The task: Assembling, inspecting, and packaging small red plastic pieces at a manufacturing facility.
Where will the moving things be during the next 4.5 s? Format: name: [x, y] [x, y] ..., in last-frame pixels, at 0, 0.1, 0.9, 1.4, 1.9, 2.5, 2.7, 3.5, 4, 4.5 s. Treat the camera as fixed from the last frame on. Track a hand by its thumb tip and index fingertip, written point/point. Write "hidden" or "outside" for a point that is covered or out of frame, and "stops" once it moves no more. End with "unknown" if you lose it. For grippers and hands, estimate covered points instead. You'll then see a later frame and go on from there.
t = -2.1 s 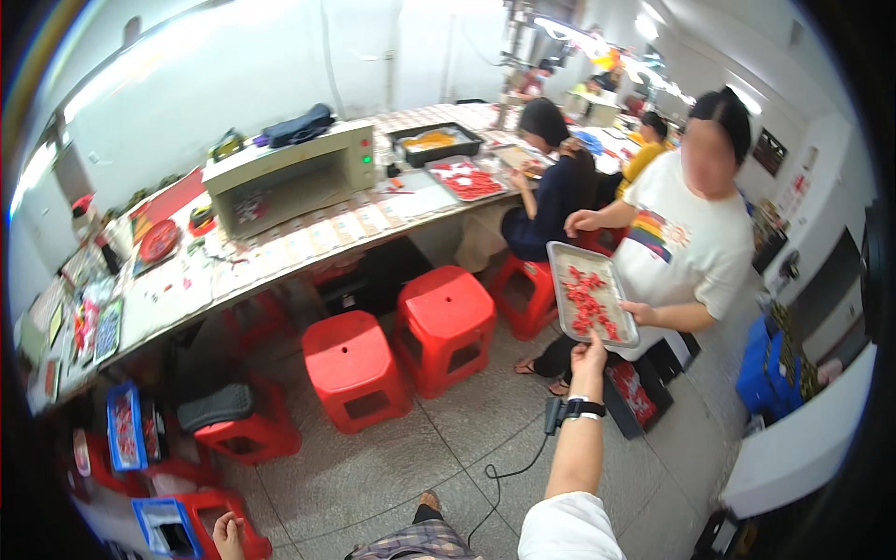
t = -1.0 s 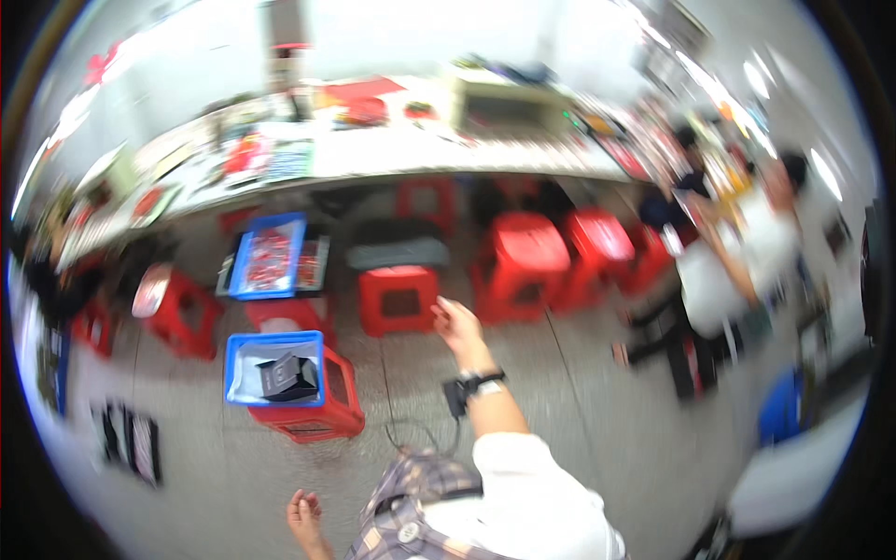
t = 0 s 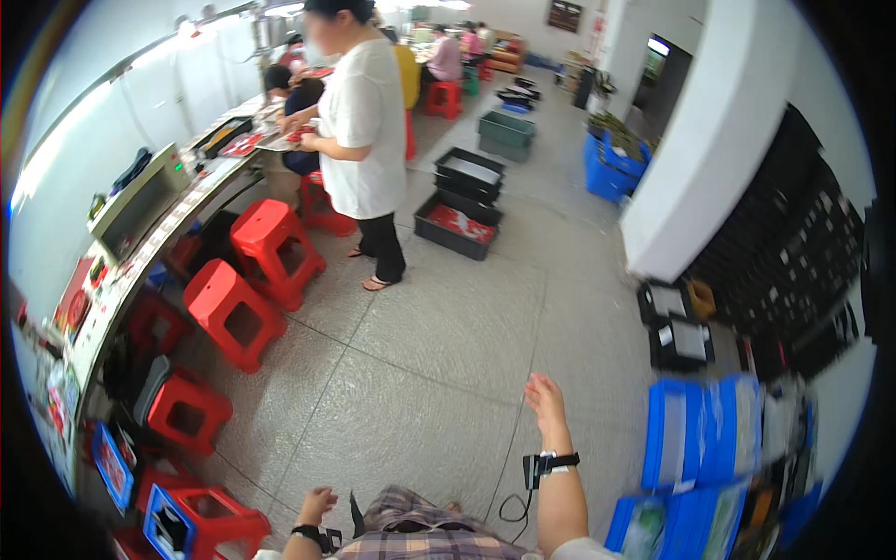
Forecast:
black plastic bin with white liner: [470, 168] [470, 168] [470, 168] [470, 168] [465, 179] [464, 168] [458, 204] [468, 488] outside hidden
left hand: [328, 492]/[331, 492] [355, 455]/[356, 454] [434, 261]/[432, 266] [464, 217]/[461, 223] [505, 203]/[504, 211] [550, 250]/[547, 256] [555, 286]/[551, 293] [623, 497]/[593, 493] outside unknown
right hand: [534, 377]/[530, 376] [540, 336]/[535, 336] [526, 173]/[523, 177] [499, 178]/[502, 187] [491, 198]/[493, 203] [501, 171]/[499, 173] [502, 185]/[499, 186] [372, 426]/[366, 433] outside unknown

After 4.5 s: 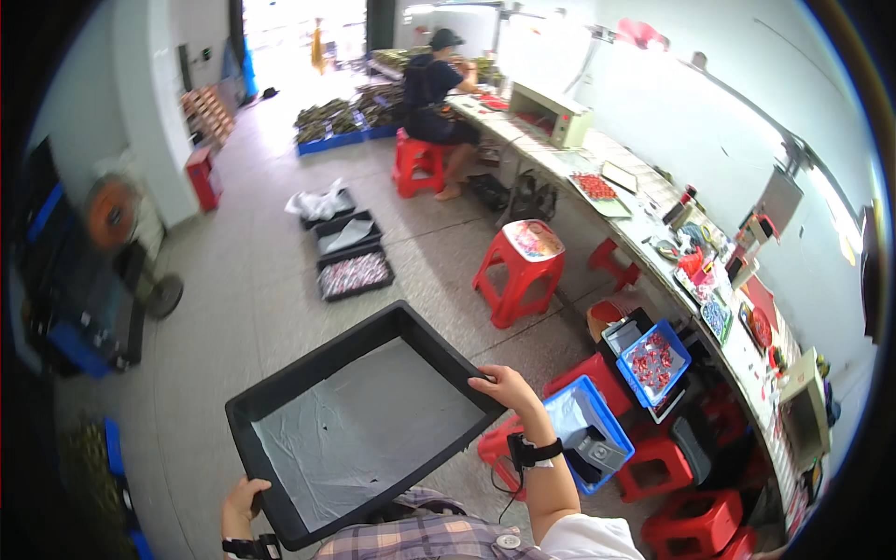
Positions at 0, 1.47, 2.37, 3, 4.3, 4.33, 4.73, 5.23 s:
black plastic bin with white liner: [367, 423] [530, 154] [541, 141] [547, 151] stops
left hand: [268, 484]/[272, 471] [496, 150]/[492, 154] [499, 126]/[502, 132] [510, 133]/[512, 136] [523, 176]/[523, 181] [525, 177]/[525, 182] [524, 170]/[521, 172] [524, 171]/[523, 180]
right hand: [472, 385]/[479, 374] [552, 194]/[552, 199] [579, 156]/[587, 163] [564, 164]/[573, 169] [566, 211]/[566, 214] [570, 213]/[570, 216] [569, 209]/[570, 214] [578, 191]/[584, 194]

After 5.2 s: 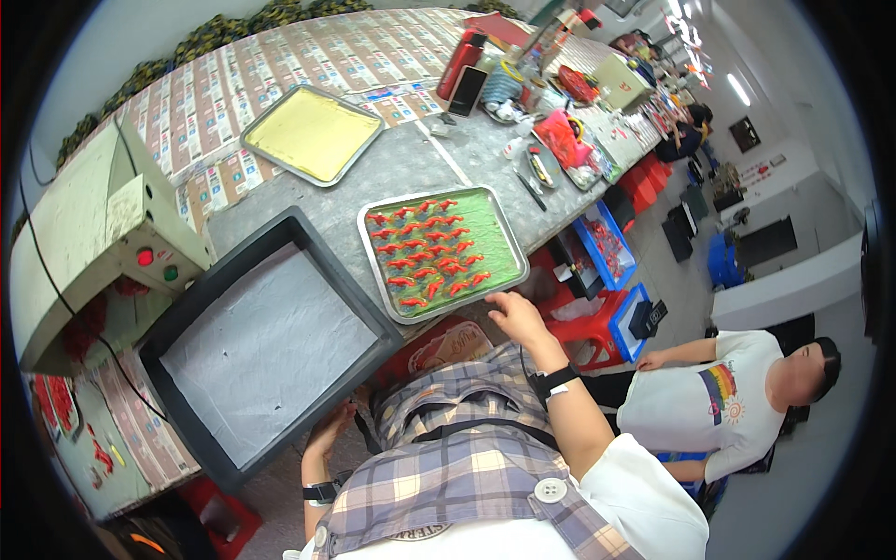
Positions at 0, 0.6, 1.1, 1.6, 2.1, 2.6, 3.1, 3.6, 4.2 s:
left hand: [343, 409]/[347, 402] [417, 356]/[420, 345] [463, 324]/[464, 313] [454, 313]/[455, 301] [451, 310]/[453, 302] [451, 309]/[453, 303] [452, 308]/[453, 299] [456, 308]/[457, 304] [447, 324]/[452, 332]
right hand: [492, 315]/[491, 300] [481, 286]/[468, 263] [498, 270]/[489, 252] [474, 244]/[470, 232] [446, 222]/[440, 206] [424, 215]/[417, 206] [436, 248]/[431, 238] [455, 266]/[445, 254] [452, 270]/[445, 263]

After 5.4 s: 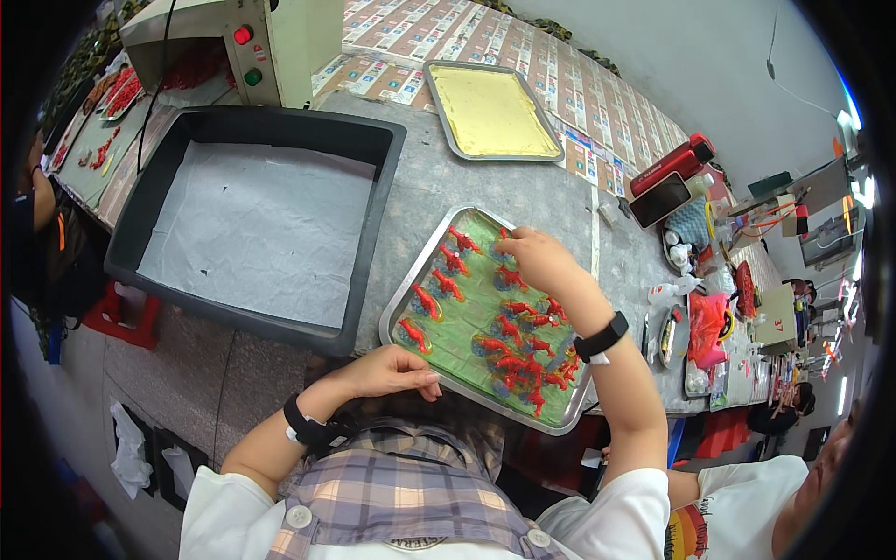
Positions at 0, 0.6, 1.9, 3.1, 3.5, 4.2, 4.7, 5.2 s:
metal tray with green liner: [493, 318] [498, 319] [532, 298] [527, 293] [517, 292] [527, 287] [517, 289] [517, 289]
left hand: [436, 378]/[436, 393] [434, 377]/[434, 391] [423, 333]/[415, 346] [387, 281]/[392, 299] [373, 279]/[376, 297] [384, 265]/[383, 289] [372, 281]/[363, 286] [413, 348]/[407, 359]
right hand: [523, 260]/[502, 252] [435, 301]/[421, 288] [621, 378]/[626, 365] [679, 405]/[682, 401] [742, 389]/[739, 381] [837, 414]/[836, 400] [798, 255]/[794, 253] [757, 205]/[754, 207]

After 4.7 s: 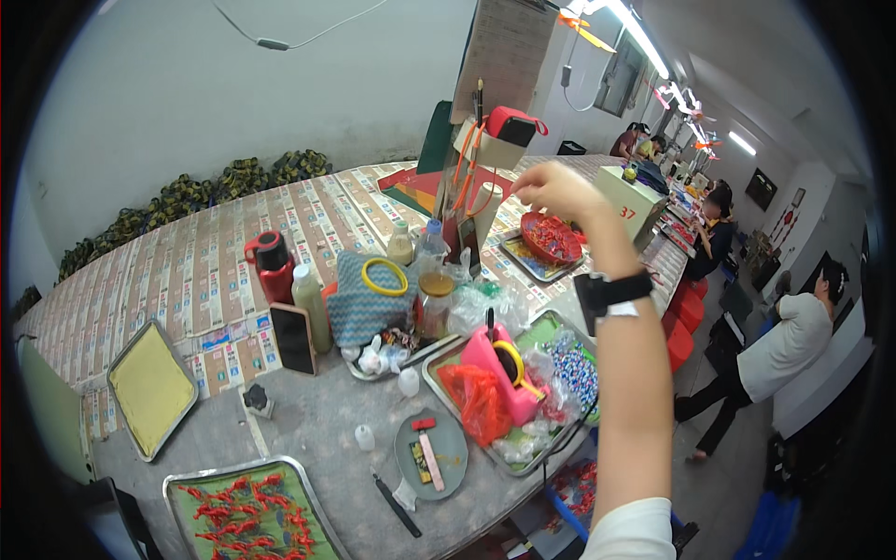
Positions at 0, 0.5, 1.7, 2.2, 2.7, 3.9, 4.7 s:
thin red stick: hidden hidden hidden hidden [441, 171] [387, 551] [390, 559]
black craft knife: [396, 505] [396, 505] [396, 505] [396, 505] [396, 505] [371, 474] [406, 557]
left hand: outside outside outside outside [193, 539]/[210, 548] outside outside
right hand: [520, 197]/[518, 195] [457, 177]/[458, 181] [461, 180]/[465, 183] [449, 150]/[455, 146] [554, 126]/[561, 125] [387, 476]/[387, 470] outside/[424, 556]

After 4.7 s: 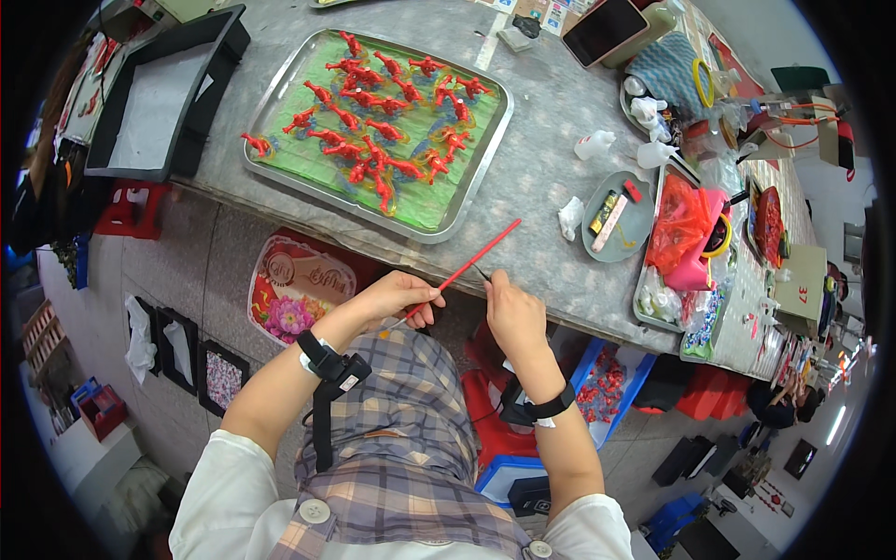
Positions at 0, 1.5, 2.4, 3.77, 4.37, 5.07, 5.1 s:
thin red stick: [469, 263] [477, 248] [464, 241] [473, 264] [469, 267] stops
black craft knife: [484, 276] hidden hidden [552, 250] stops
left hand: [436, 291]/[438, 307] [451, 274]/[449, 296] [433, 269]/[434, 291] [452, 291]/[448, 318] [453, 299]/[446, 328] [454, 298]/[445, 313] [453, 296]/[443, 310]
right hand: [488, 285]/[500, 290] [483, 281]/[494, 287] [476, 280]/[479, 278] [489, 202]/[499, 214] [494, 185]/[495, 179] [491, 178]/[494, 166] [491, 177]/[494, 165]

